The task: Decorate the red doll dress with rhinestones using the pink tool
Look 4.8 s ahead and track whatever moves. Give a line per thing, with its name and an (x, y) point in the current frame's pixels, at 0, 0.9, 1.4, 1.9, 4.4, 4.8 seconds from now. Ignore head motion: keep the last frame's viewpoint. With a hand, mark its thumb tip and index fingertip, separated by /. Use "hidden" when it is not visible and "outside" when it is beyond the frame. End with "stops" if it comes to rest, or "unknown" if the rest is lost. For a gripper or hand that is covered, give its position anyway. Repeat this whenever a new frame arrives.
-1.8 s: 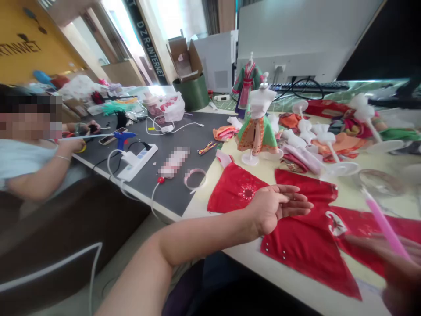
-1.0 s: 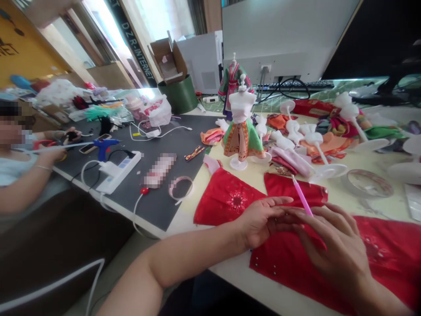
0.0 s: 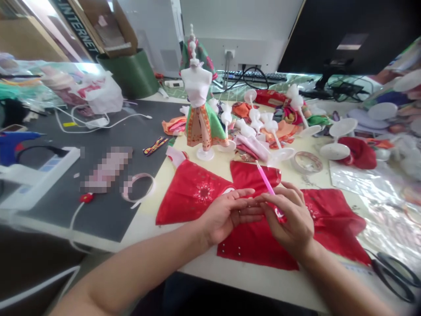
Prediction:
pink rhinestone picker pen: (268, 187) (259, 187) (265, 186) (267, 187) hidden (292, 295)
handful of small rhinestones: (239, 212) (238, 213) (240, 213) (240, 212) (238, 251) (239, 250)
left hand: (252, 201)/(255, 191) (254, 201)/(255, 193) (254, 203)/(257, 195) (251, 200)/(254, 191) (247, 232)/(250, 221) (247, 240)/(250, 222)

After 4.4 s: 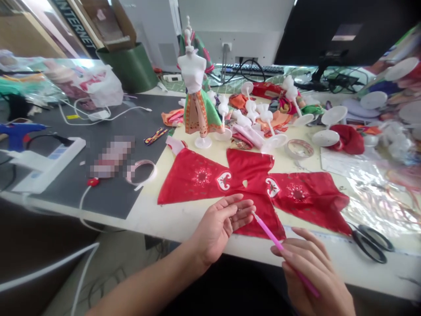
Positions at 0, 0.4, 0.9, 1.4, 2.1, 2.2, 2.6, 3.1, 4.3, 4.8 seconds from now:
pink rhinestone picker pen: hidden (274, 248) (271, 250) (269, 248) (269, 250) (271, 250) (297, 246) (280, 238) (282, 241) (287, 242)
handful of small rhinestones: (231, 221) (231, 221) (233, 222) (235, 222) (234, 221) (234, 221) (219, 208) hidden hidden hidden
left hand: (239, 205)/(242, 197) (239, 212)/(242, 197) (240, 212)/(243, 199) (241, 212)/(245, 198) (240, 211)/(243, 197) (240, 212)/(244, 198) (222, 195)/(227, 188) (222, 205)/(228, 204) (238, 226)/(245, 228) (243, 247)/(252, 229)

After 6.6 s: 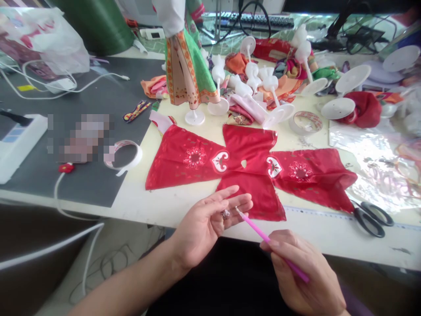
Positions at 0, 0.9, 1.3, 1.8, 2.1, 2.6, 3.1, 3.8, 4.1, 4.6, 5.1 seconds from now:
pink rhinestone picker pen: (272, 245) (288, 251) (280, 238) (276, 232) (278, 232) (277, 232) (278, 230) (278, 226) (279, 226) (279, 228) (291, 235)
left hand: (231, 202)/(239, 188) (225, 199)/(235, 190) (230, 201)/(235, 205) (235, 219)/(243, 211) (238, 221)/(246, 211) (238, 219)/(246, 209) (239, 216)/(245, 208) (242, 214)/(246, 206) (241, 214)/(248, 209) (232, 211)/(246, 208) (231, 207)/(244, 207)
right hand: (278, 252)/(269, 244) (290, 256)/(282, 247) (283, 245)/(278, 236) (279, 237)/(274, 230) (280, 237)/(275, 232) (280, 237)/(276, 232) (280, 234)/(277, 228) (279, 231)/(279, 222) (278, 231)/(278, 222) (282, 234)/(278, 225) (293, 243)/(291, 232)

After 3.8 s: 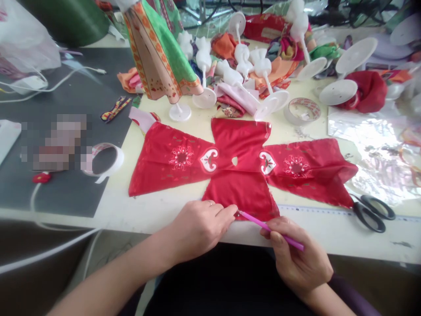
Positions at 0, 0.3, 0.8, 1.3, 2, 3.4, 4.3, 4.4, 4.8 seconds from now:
pink rhinestone picker pen: (270, 230) (271, 230) (271, 233) (283, 241) (286, 234) hidden (285, 226) stops
left hand: (232, 218)/(237, 209) (231, 218)/(239, 212) (222, 214)/(238, 210) (221, 210)/(236, 208) (220, 225)/(238, 217) (205, 212)/(212, 198) (211, 193)/(222, 183) (218, 195)/(228, 178) (221, 213)/(229, 182)
right hand: (271, 234)/(270, 227) (271, 234)/(270, 227) (275, 239)/(269, 232) (286, 249)/(283, 240) (294, 242)/(294, 233) unknown

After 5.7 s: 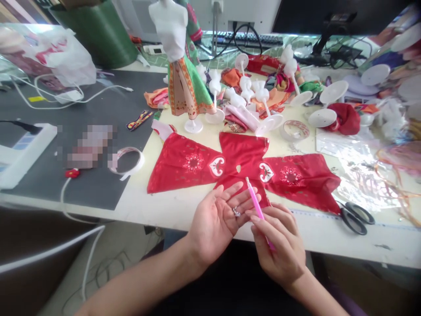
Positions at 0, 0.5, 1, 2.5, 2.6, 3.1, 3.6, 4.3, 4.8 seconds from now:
pink rhinestone picker pen: (261, 215) (248, 216) (250, 203) (270, 204) (271, 205) (280, 223) (286, 233) (277, 244) (276, 241)
handful of small rhinestones: (236, 212) (230, 220) (233, 226) (228, 219) (227, 219) (226, 220) hidden hidden hidden
left hand: (226, 186)/(243, 183) (221, 185)/(243, 182) (221, 184)/(252, 185) (244, 201)/(250, 203) (243, 200)/(249, 203) (243, 200)/(246, 200) (244, 201)/(246, 203) stops
right hand: (259, 227)/(251, 220) (250, 226)/(240, 220) (250, 215)/(241, 209) (265, 213)/(262, 207) (267, 214)/(264, 208) (280, 234)/(276, 222) (288, 247)/(284, 232) (282, 254)/(271, 245) (281, 251)/(269, 241)

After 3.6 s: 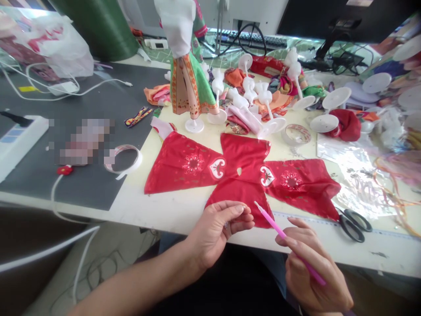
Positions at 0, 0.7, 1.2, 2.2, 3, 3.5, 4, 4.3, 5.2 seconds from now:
pink rhinestone picker pen: (288, 241) (280, 253) (279, 250) (291, 239) (287, 246) (285, 248) (287, 250) stops
left hand: (245, 207)/(248, 208) (245, 205)/(248, 209) (245, 206)/(247, 210) (229, 205)/(231, 208) (236, 217)/(231, 222) (236, 216)/(232, 222) (236, 217)/(233, 223) (247, 224)/(243, 231) (252, 227)/(256, 233)
right hand: (289, 256)/(287, 241) (284, 264)/(273, 254) (284, 260)/(272, 250) (297, 249)/(294, 237) (292, 256)/(288, 244) (288, 256)/(285, 244) (289, 257)/(287, 245) (288, 256)/(286, 246) (286, 258)/(285, 249)

